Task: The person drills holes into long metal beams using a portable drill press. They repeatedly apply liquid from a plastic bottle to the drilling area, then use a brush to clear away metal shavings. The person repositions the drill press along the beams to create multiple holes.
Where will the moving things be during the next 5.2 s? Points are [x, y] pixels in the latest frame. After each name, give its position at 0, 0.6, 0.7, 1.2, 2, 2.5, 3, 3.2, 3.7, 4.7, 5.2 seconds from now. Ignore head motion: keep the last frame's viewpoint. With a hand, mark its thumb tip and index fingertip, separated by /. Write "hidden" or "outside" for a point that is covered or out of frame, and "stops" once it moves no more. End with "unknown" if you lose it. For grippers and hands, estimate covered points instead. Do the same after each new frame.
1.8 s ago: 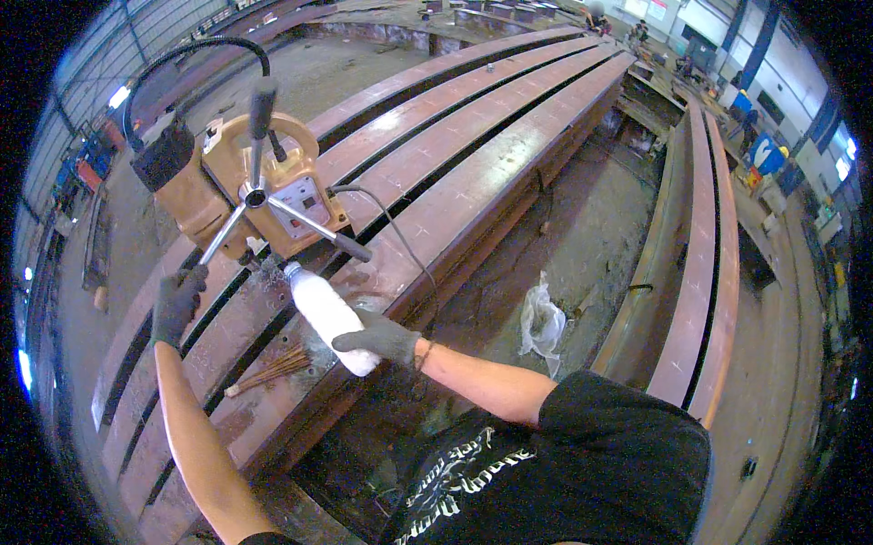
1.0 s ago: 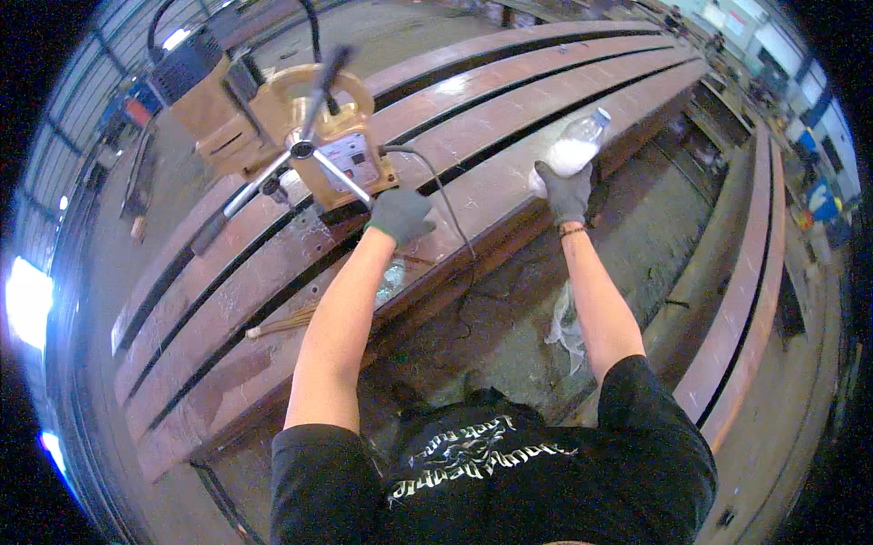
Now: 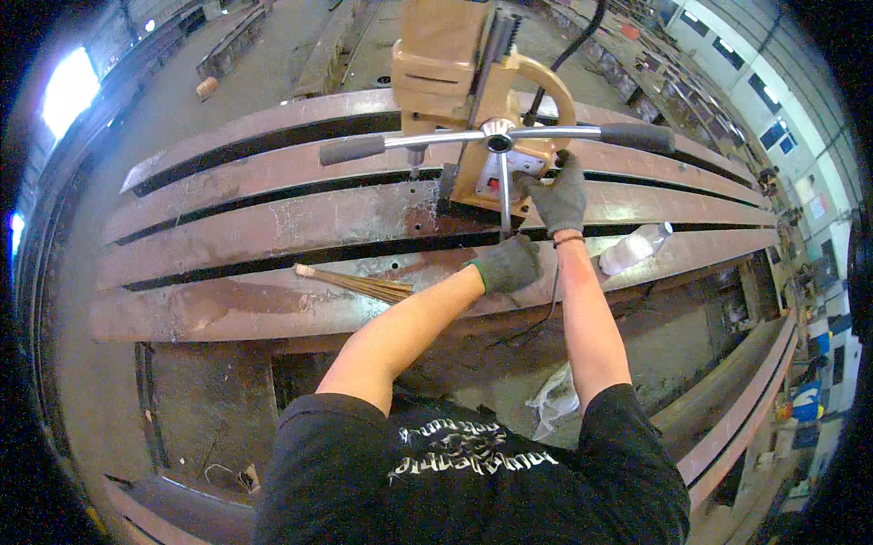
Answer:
tan magnetic drill press: [480, 116] [499, 116] [497, 116] [509, 117] [518, 119] [511, 114] [515, 117] [514, 118] [505, 120] [475, 104] [437, 88]
brown stick brush: [355, 282] [366, 291] [375, 278] [365, 141] [413, 216] [336, 155] [329, 149] [309, 153] stops
left hand: [530, 273]/[525, 268] [338, 289]/[336, 277] [347, 287]/[344, 276] [348, 151]/[344, 151] [396, 232]/[399, 221] [343, 166]/[343, 158] [319, 168]/[321, 157] [298, 173]/[296, 172] outside outside outside
right hand: [523, 174]/[560, 153] [499, 213]/[503, 223] [486, 210]/[487, 221] [491, 209]/[493, 218] [504, 216]/[505, 226] [497, 212]/[498, 221] [499, 215]/[498, 226] [499, 214]/[500, 223] [493, 215]/[499, 221] [544, 124]/[542, 120] [483, 160]/[491, 161]

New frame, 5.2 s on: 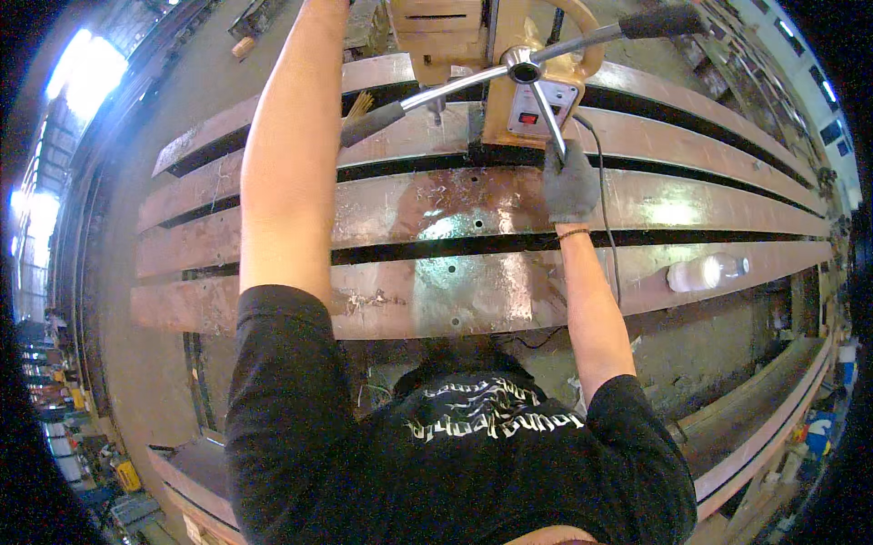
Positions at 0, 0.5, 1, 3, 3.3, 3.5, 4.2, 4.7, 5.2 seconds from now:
tan magnetic drill press: [498, 57] [511, 75] [513, 84] [508, 117] [508, 114] [517, 103] [502, 65] [506, 114] [497, 117]
right hand: [553, 144]/[562, 145] [656, 73]/[651, 55] [648, 35]/[653, 34] [620, 92]/[637, 98] [629, 79]/[641, 80] [642, 83]/[652, 83] [627, 76]/[637, 71] [636, 85]/[653, 73] [637, 80]/[654, 73]

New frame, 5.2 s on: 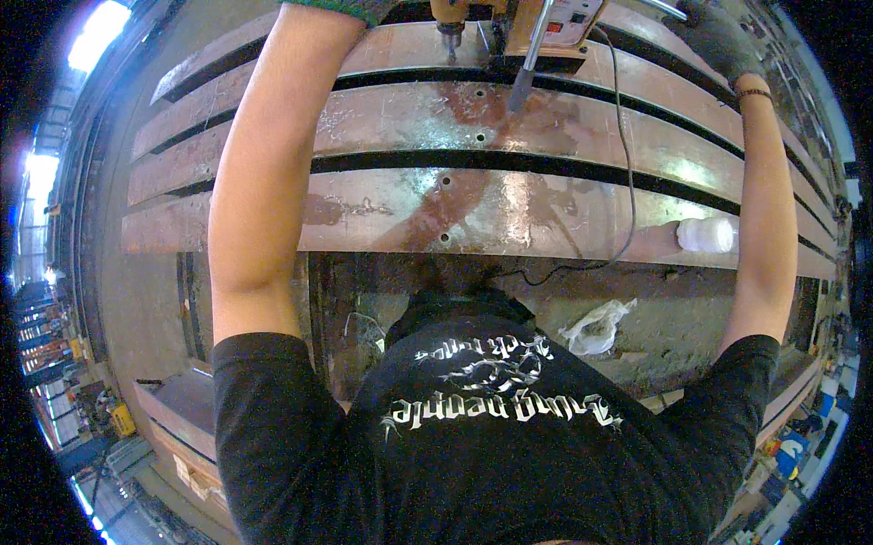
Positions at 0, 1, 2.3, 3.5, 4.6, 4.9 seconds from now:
tan magnetic drill press: [521, 22] [540, 13] outside outside [521, 4] outside
plastic bottle of white liquid: [711, 234] [711, 234] [720, 229] [486, 215] [488, 182] [488, 182]
left hand: outside [345, 35]/[313, 11] outside outside outside outside
right hand: [675, 25]/[694, 25] [682, 47]/[702, 36] [701, 211]/[716, 220] [495, 199]/[486, 200] [543, 172]/[544, 107] unknown

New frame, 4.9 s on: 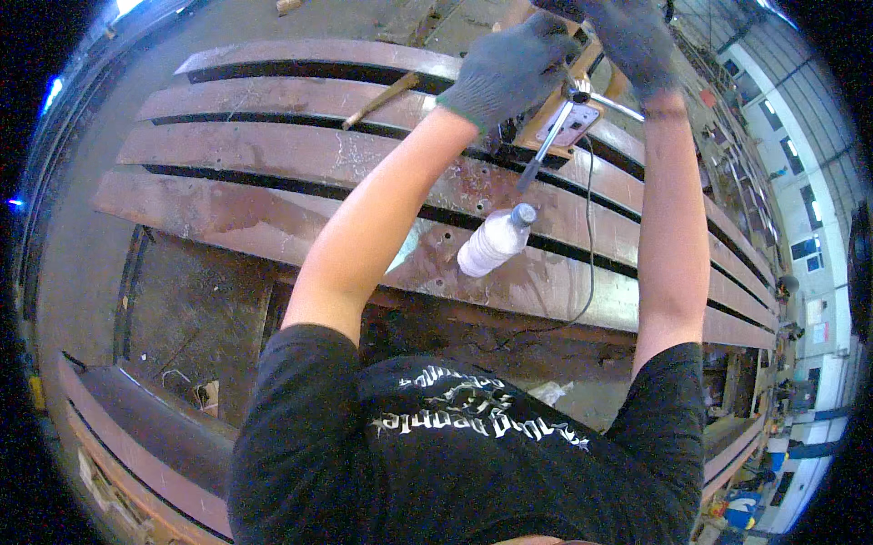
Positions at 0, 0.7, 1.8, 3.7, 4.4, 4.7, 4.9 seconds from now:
tan magnetic drill press: [557, 102] [551, 80] [543, 85] [529, 85] stops
left hand: [563, 67]/[567, 47] [509, 266]/[486, 212] [494, 211]/[512, 222] [500, 202]/[514, 223] [495, 207]/[510, 221] stops
right hand: outside [451, 47]/[464, 42] [453, 44]/[454, 37] [457, 53]/[458, 42] [444, 57]/[447, 47] [438, 57]/[449, 53] [436, 56]/[444, 52]

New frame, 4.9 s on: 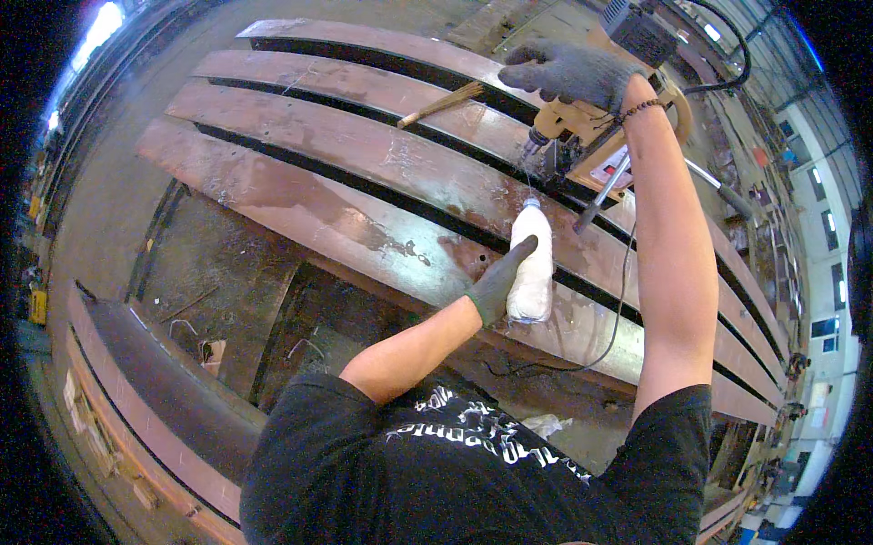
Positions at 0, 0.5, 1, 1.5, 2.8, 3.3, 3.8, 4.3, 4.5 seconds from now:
tan magnetic drill press: [597, 123] [601, 127] [632, 94] [632, 102] [629, 99] stops
left hand: [533, 240]/[548, 252] [532, 240]/[546, 252] [519, 237]/[535, 251] stops
right hand: [507, 77]/[515, 72] [502, 81]/[514, 74] [491, 88]/[509, 79] [488, 92]/[506, 83] [481, 95]/[500, 80] [476, 98]/[497, 84] stops

